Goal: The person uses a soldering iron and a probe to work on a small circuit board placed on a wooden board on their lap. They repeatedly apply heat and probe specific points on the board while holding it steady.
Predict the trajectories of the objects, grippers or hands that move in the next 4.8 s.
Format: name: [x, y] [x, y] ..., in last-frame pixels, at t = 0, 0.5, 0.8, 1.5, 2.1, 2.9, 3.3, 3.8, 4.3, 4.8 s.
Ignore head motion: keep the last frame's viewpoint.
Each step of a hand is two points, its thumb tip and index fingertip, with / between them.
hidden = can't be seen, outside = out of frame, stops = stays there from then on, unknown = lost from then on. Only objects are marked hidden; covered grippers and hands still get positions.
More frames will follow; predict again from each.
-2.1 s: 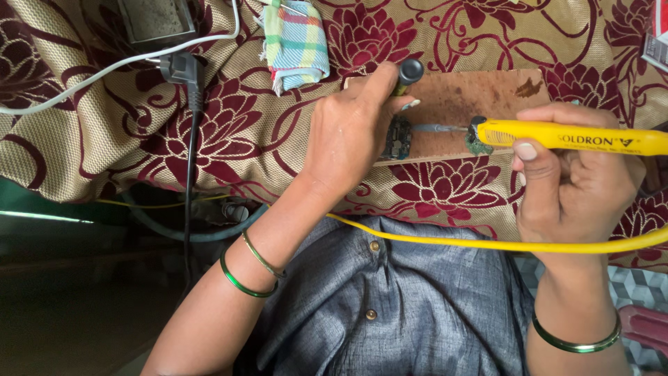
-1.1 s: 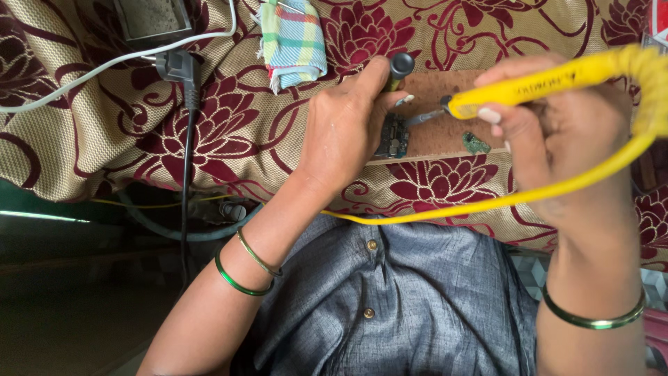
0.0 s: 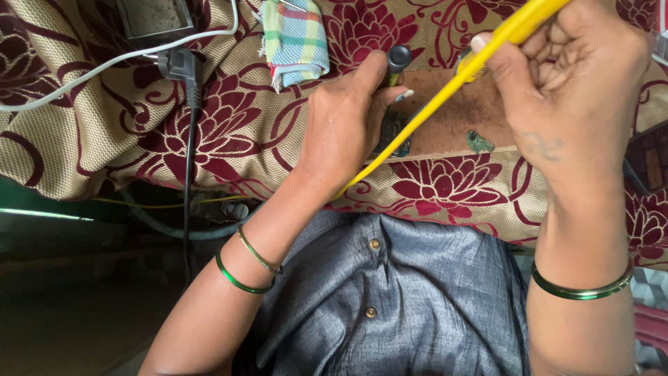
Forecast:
yellow soldering iron: [501, 40] [519, 64] [536, 100] [561, 164] [551, 164] [537, 153] [524, 120] [537, 89] [544, 100] [561, 129]
left hand: [400, 88]/[379, 76] [397, 90]/[384, 65] stops
right hand: [491, 36]/[504, 28] [493, 73]/[490, 54] [514, 107]/[520, 91] [552, 160]/[564, 154] [537, 158]/[548, 151] [510, 149]/[504, 138] [501, 121]/[501, 106] [505, 84]/[525, 86] [549, 81]/[559, 96] [590, 106]/[586, 125]

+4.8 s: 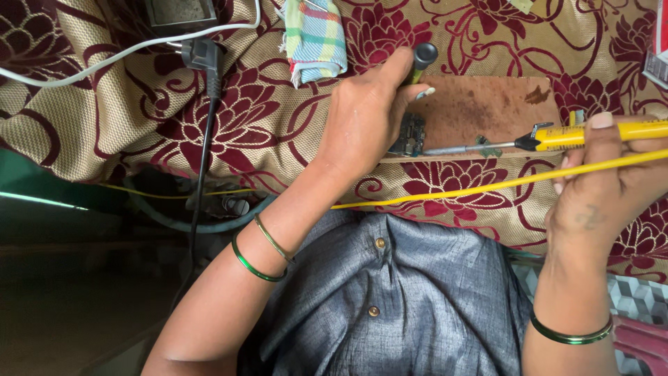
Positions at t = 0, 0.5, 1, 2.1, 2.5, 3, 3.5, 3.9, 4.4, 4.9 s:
yellow soldering iron: [574, 136] [569, 136] [574, 108] [569, 144] [566, 155] [557, 174] [562, 158] [556, 159] [557, 137] [559, 116]
right hand: [604, 115]/[599, 134] [602, 114]/[598, 133] [584, 91]/[611, 101] [599, 127]/[590, 135] [561, 155]/[583, 135] [550, 166]/[562, 154] [552, 159]/[583, 144] [574, 163]/[585, 139] [567, 118]/[591, 111] [601, 106]/[581, 107]

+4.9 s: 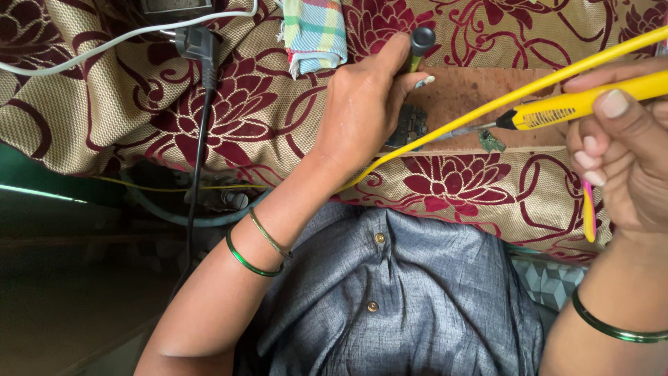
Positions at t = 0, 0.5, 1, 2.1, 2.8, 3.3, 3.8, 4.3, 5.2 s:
yellow soldering iron: [566, 107] [563, 103] [561, 113] [575, 144] [574, 124] [572, 106] [574, 115] [566, 103] [567, 126]
right hand: [610, 96]/[589, 97] [588, 89]/[595, 83] [582, 109]/[588, 103] [601, 142]/[608, 130] [593, 116]/[608, 113] [585, 95]/[606, 79] [605, 90]/[634, 91] [575, 87]/[607, 81] [558, 118]/[574, 116]

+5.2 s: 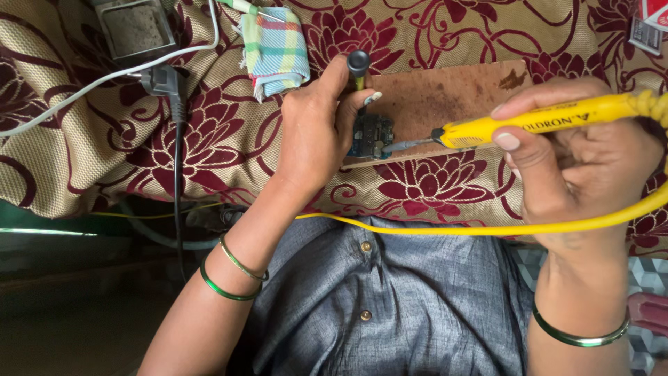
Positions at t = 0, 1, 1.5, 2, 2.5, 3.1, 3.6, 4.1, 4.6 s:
yellow soldering iron: [511, 124] [519, 125] [519, 129] [516, 131] [508, 119] [501, 97] [491, 102] [503, 138] [508, 119]
right hand: [501, 118]/[517, 114] [525, 117]/[534, 117] [524, 123]/[535, 122] [523, 127]/[534, 119] [508, 114]/[518, 113] [490, 94]/[506, 90] [482, 97]/[491, 88] [510, 127]/[515, 126] [521, 112]/[528, 111]

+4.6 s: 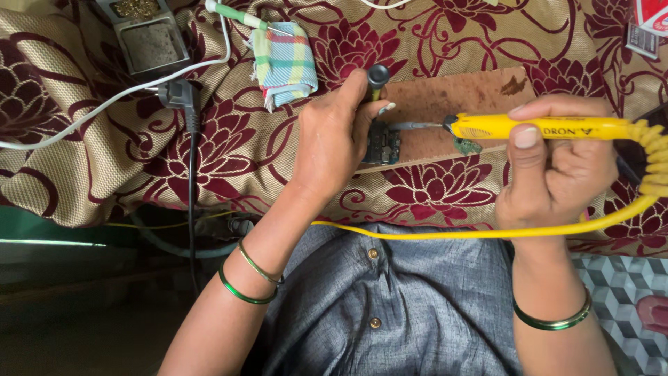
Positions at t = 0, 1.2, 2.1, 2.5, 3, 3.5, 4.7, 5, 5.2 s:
yellow soldering iron: [511, 127] [507, 77] [539, 157] [517, 152] [480, 139] [503, 125] [519, 96] [535, 104] [533, 103]
yellow probe with black cap: [376, 81] [374, 81] [376, 83] [375, 81] [370, 90] stops
right hand: [524, 121]/[531, 120] [511, 66]/[520, 59] [558, 156]/[560, 154] [527, 152]/[535, 146] [477, 143]/[485, 133] [508, 125]/[515, 114] [526, 84]/[529, 88] [551, 98]/[551, 99] [547, 97]/[547, 96]

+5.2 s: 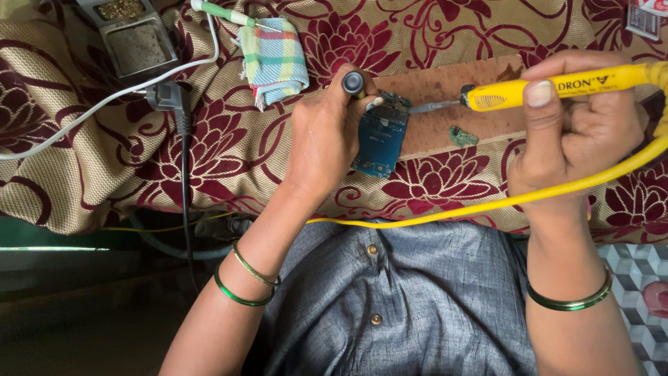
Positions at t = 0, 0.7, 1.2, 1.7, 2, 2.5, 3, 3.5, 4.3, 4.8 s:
yellow soldering iron: [524, 92] [524, 106] [530, 106] [511, 86] [491, 58] [485, 53] [523, 92] [525, 81] [517, 104] [500, 126]
blue circuit board: [381, 135] [376, 133] [377, 133] [375, 133] [375, 133] [375, 132] [377, 132] [375, 133] [370, 123] [372, 128]
left hand: [371, 95]/[364, 90] [368, 93]/[359, 87] [369, 94]/[360, 87] [370, 96]/[359, 88] [369, 95]/[360, 88] [369, 92]/[360, 86] [370, 92]/[360, 84] [373, 93]/[363, 83] [352, 88]/[357, 81] [356, 87]/[360, 83]
right hand: [537, 85]/[538, 84] [542, 94]/[545, 97] [559, 89]/[555, 96] [523, 72]/[529, 75] [495, 47]/[510, 37] [491, 29]/[502, 26] [550, 83]/[551, 81] [562, 53]/[553, 70] [538, 83]/[532, 94] [511, 110]/[510, 116]

